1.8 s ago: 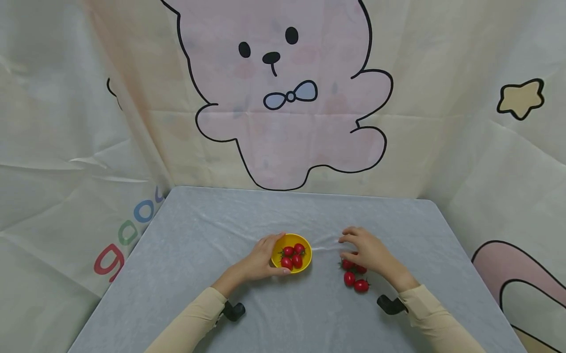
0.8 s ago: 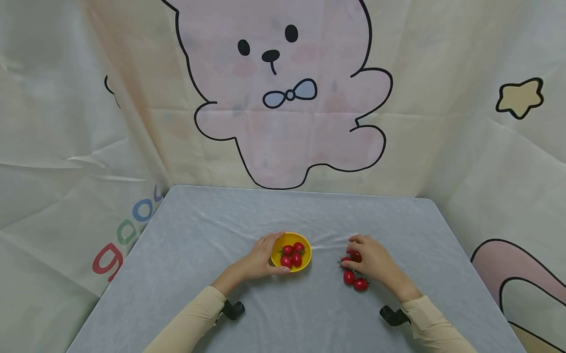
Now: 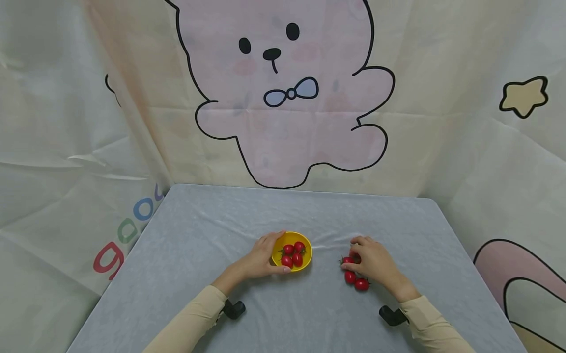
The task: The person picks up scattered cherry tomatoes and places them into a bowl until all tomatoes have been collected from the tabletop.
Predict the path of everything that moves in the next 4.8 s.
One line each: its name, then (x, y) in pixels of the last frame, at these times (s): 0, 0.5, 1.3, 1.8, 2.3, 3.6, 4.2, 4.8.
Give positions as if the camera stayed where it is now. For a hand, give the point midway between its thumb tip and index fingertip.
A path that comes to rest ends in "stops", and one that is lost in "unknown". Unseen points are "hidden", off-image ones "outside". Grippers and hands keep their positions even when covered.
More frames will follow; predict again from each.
red cherry tomato: (348, 261) (347, 258) (331, 246) (318, 242) (307, 242) (290, 250) stops
right hand: (351, 266) (352, 265) (334, 251) (321, 247) (309, 247) (294, 252) (300, 250) (327, 239)

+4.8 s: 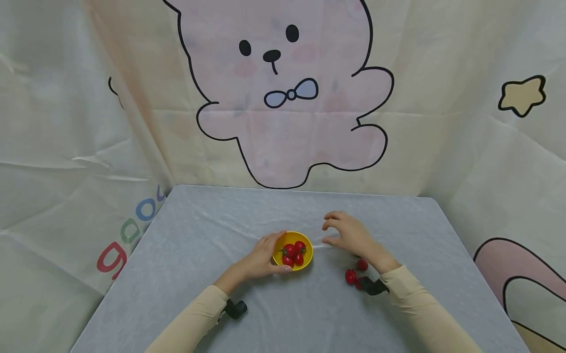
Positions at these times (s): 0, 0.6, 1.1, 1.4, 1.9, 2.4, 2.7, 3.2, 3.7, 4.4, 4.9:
red cherry tomato: (359, 252) (359, 252) (359, 252) (359, 252) (359, 252) (359, 252) (361, 251) (358, 247) (348, 245) (336, 246) (329, 246)
right hand: (327, 238) (352, 242) (363, 250) (366, 252) (365, 254) (364, 254) (365, 254) (362, 251) (353, 250) (339, 251) (332, 251)

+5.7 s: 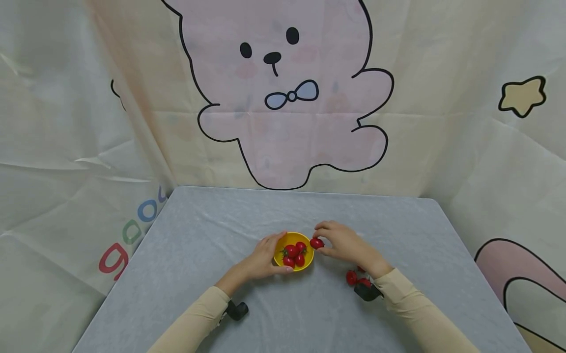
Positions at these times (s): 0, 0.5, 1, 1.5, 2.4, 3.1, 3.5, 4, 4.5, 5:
red cherry tomato: (317, 243) (310, 243) (304, 246) (301, 251) stops
right hand: (319, 247) (312, 247) (305, 250) (303, 256) (304, 257) (312, 247) (326, 247) (340, 260) (350, 270) (352, 277)

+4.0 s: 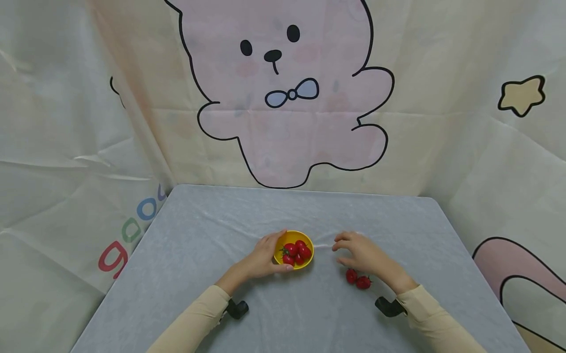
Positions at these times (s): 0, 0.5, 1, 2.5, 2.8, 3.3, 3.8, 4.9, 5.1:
red cherry tomato: (351, 277) (351, 277) (350, 275) (346, 272) (342, 268) (337, 264) (324, 251) (302, 240) (300, 239)
right hand: (340, 258) (350, 269) (352, 276) (349, 279) (346, 276) (340, 271) (327, 257) (305, 244) (303, 243)

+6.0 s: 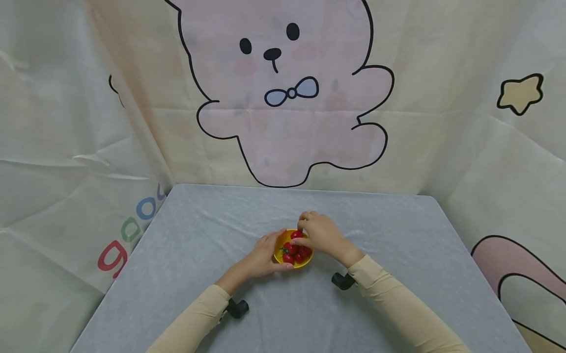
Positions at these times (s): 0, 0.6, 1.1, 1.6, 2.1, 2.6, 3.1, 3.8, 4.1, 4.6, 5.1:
right hand: (299, 240) (298, 241) (298, 241) (301, 242) (320, 251) (345, 260) (360, 267) (367, 266) (367, 266) (362, 265) (356, 264)

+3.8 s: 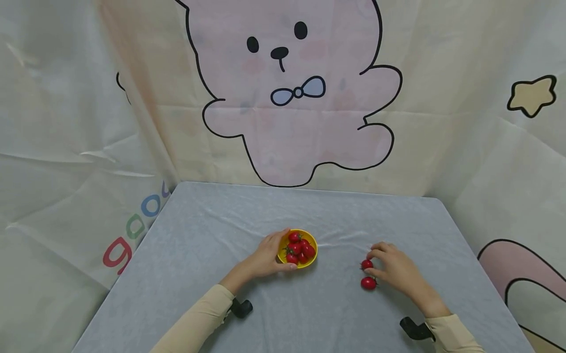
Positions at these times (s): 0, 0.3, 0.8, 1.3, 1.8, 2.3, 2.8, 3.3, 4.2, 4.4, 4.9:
red cherry tomato: (367, 265) (367, 264) (364, 262) (358, 262) (354, 257) (346, 251) (333, 247) (316, 248) (303, 256) (301, 257) (299, 259)
right hand: (372, 268) (372, 268) (367, 267) (361, 266) (356, 261) (347, 256) (334, 252) (317, 251) (304, 261) stops

